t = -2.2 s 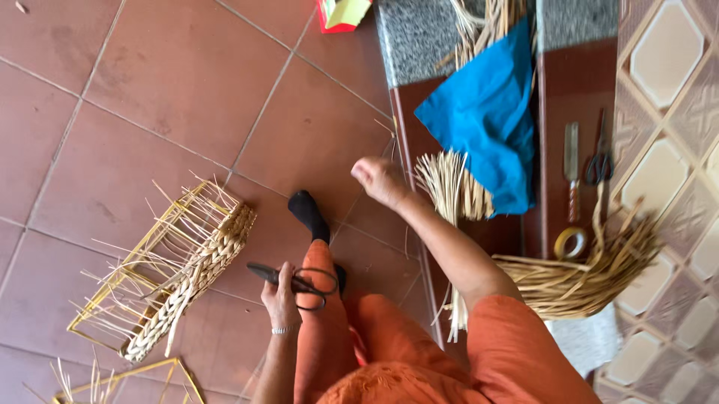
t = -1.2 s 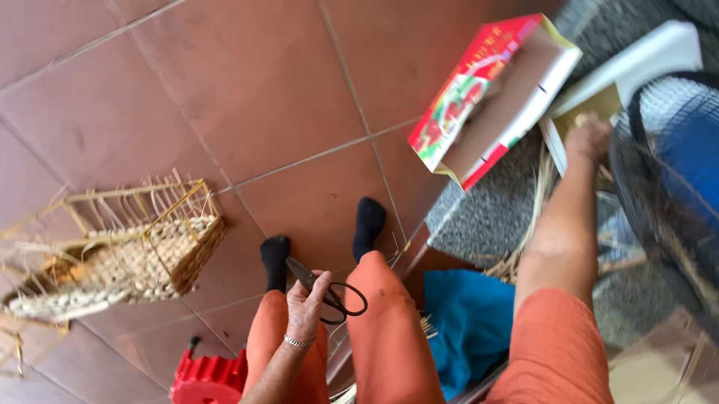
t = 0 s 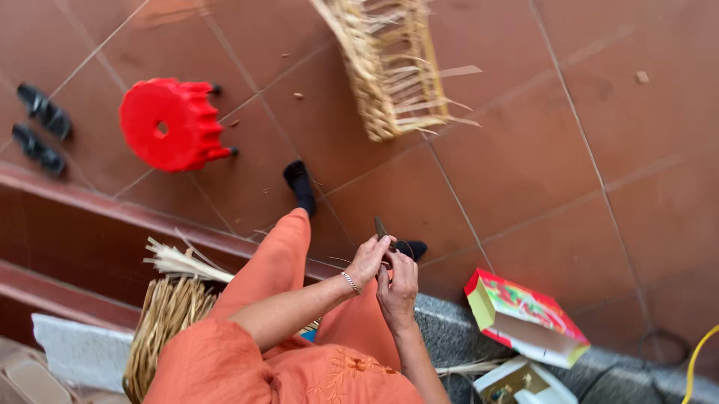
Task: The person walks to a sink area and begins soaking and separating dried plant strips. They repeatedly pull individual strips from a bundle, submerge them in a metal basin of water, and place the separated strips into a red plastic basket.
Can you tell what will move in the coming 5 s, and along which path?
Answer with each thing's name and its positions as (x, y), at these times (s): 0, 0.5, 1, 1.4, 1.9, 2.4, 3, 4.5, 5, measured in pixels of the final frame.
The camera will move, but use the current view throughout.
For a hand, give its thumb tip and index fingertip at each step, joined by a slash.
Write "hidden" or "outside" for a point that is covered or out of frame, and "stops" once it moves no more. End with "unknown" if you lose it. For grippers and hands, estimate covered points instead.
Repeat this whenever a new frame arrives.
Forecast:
black metal scissors: (385, 245) (295, 167) (318, 91) outside outside outside outside outside outside
left hand: (387, 237)/(395, 240) (298, 163)/(307, 179) (168, 142)/(180, 144) (90, 223)/(112, 225) outside outside outside outside outside
right hand: (381, 263)/(387, 250) (285, 179)/(286, 150) (299, 93)/(308, 74) outside outside outside outside outside outside

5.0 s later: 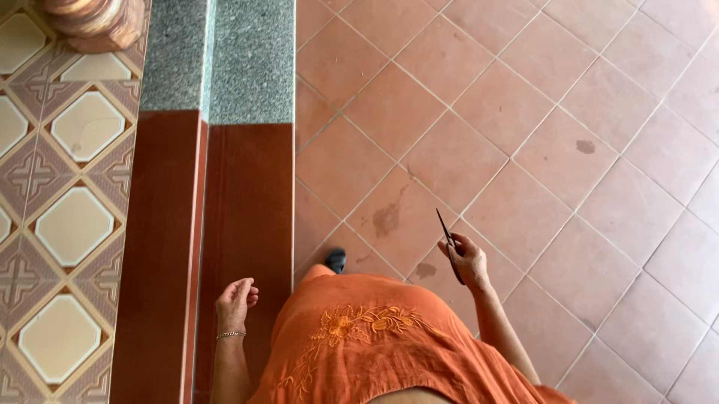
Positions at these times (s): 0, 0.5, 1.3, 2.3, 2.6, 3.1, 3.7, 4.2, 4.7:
black metal scissors: (451, 245) (445, 181) outside outside outside outside outside outside outside
left hand: (249, 281)/(251, 283) (241, 110)/(243, 113) outside outside outside outside outside outside outside
right hand: (441, 244)/(452, 234) (438, 184)/(446, 188) outside outside outside outside outside outside outside

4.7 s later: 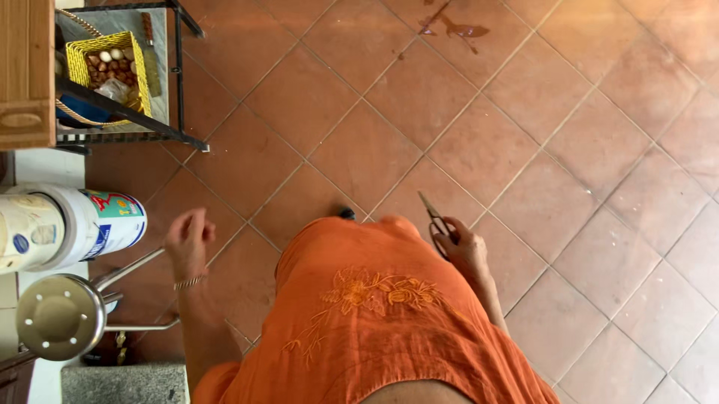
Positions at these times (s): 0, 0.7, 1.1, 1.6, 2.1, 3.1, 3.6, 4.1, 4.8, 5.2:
black metal scissors: (437, 222) outside outside outside (382, 1) (400, 11) (399, 27) hidden hidden hidden
left hand: (201, 212)/(203, 213) outside outside outside outside unknown
right hand: (438, 234)/(446, 219) outside outside outside outside outside outside outside outside outside

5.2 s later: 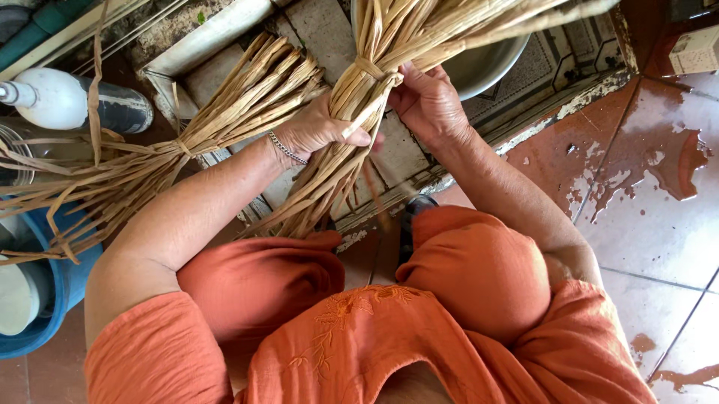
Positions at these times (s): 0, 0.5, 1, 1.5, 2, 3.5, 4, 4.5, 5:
bundle of dried plant strips: (354, 101) (325, 96) (312, 100) (294, 88) (292, 87) hidden (337, 55) (333, 73) (321, 82)
round metal basin: (449, 28) (449, 28) (449, 28) (449, 28) (449, 28) (449, 28) (449, 28) (409, 53) (404, 72)
left hand: (362, 143)/(369, 119) (341, 134)/(335, 73) (319, 140)/(316, 116) (311, 124)/(307, 92) (300, 124)/(300, 71) unknown
right hand: (405, 60)/(398, 47) (361, 85)/(362, 89) (365, 101)/(365, 98) (361, 78)/(368, 86) (367, 78)/(381, 98) (579, 47)/(582, 43) (484, 77)/(513, 65) (427, 117)/(437, 119) (416, 158)/(418, 160)

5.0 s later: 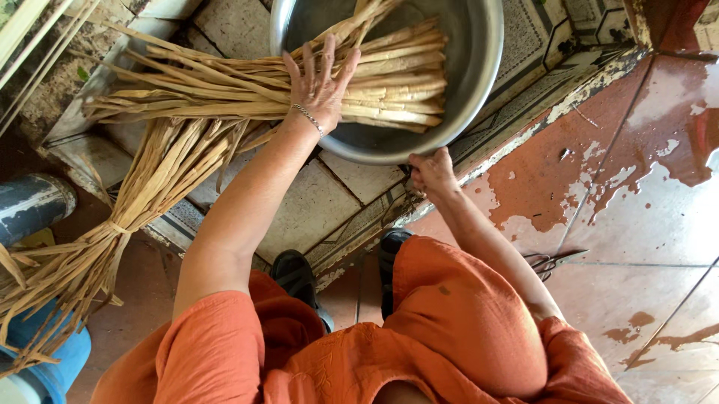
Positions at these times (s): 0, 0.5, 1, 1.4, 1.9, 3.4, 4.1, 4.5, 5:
bundle of dried plant strips: (292, 84) (296, 95) (281, 106) (277, 97) (306, 107) (360, 68) (390, 60) (369, 96) (266, 98)
round metal basin: (388, 56) (373, 62) stops
left hand: (331, 112)/(357, 42) (355, 136)/(372, 51) (366, 88)/(362, 54) (342, 126)/(335, 45) (332, 160)/(314, 77) (336, 93)/(317, 30) (357, 108)/(349, 64) (339, 125)/(366, 55) (252, 104)/(240, 90)
right hand: (414, 152)/(415, 151) (372, 117)/(390, 57) (366, 99)/(371, 53) (373, 115)/(378, 62) (360, 117)/(301, 46) (398, 80)/(382, 32) (391, 102)/(374, 66) (365, 108)/(360, 79) (345, 120)/(348, 58)

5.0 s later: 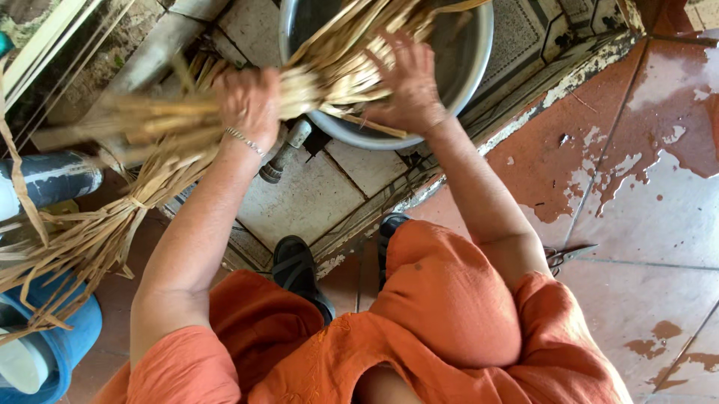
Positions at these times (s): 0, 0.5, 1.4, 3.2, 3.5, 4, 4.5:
bundle of dried plant strips: (292, 92) (307, 91) (299, 89) (289, 100) stops
single dried plant strip: hidden hidden hidden (422, 118) (395, 143) (405, 130) (407, 129)
left hand: (278, 92)/(269, 78) (335, 126)/(332, 72) (321, 56)/(333, 65) (335, 159)/(329, 170) (307, 179)/(305, 169) (370, 103)/(362, 83) (413, 67)/(408, 77)
right hand: (366, 111)/(372, 46) (406, 75)/(401, 61) (361, 126)/(358, 115) (557, 14)/(549, 21) (429, 60)/(428, 68) (440, 45)/(431, 54) (424, 59)/(405, 52)

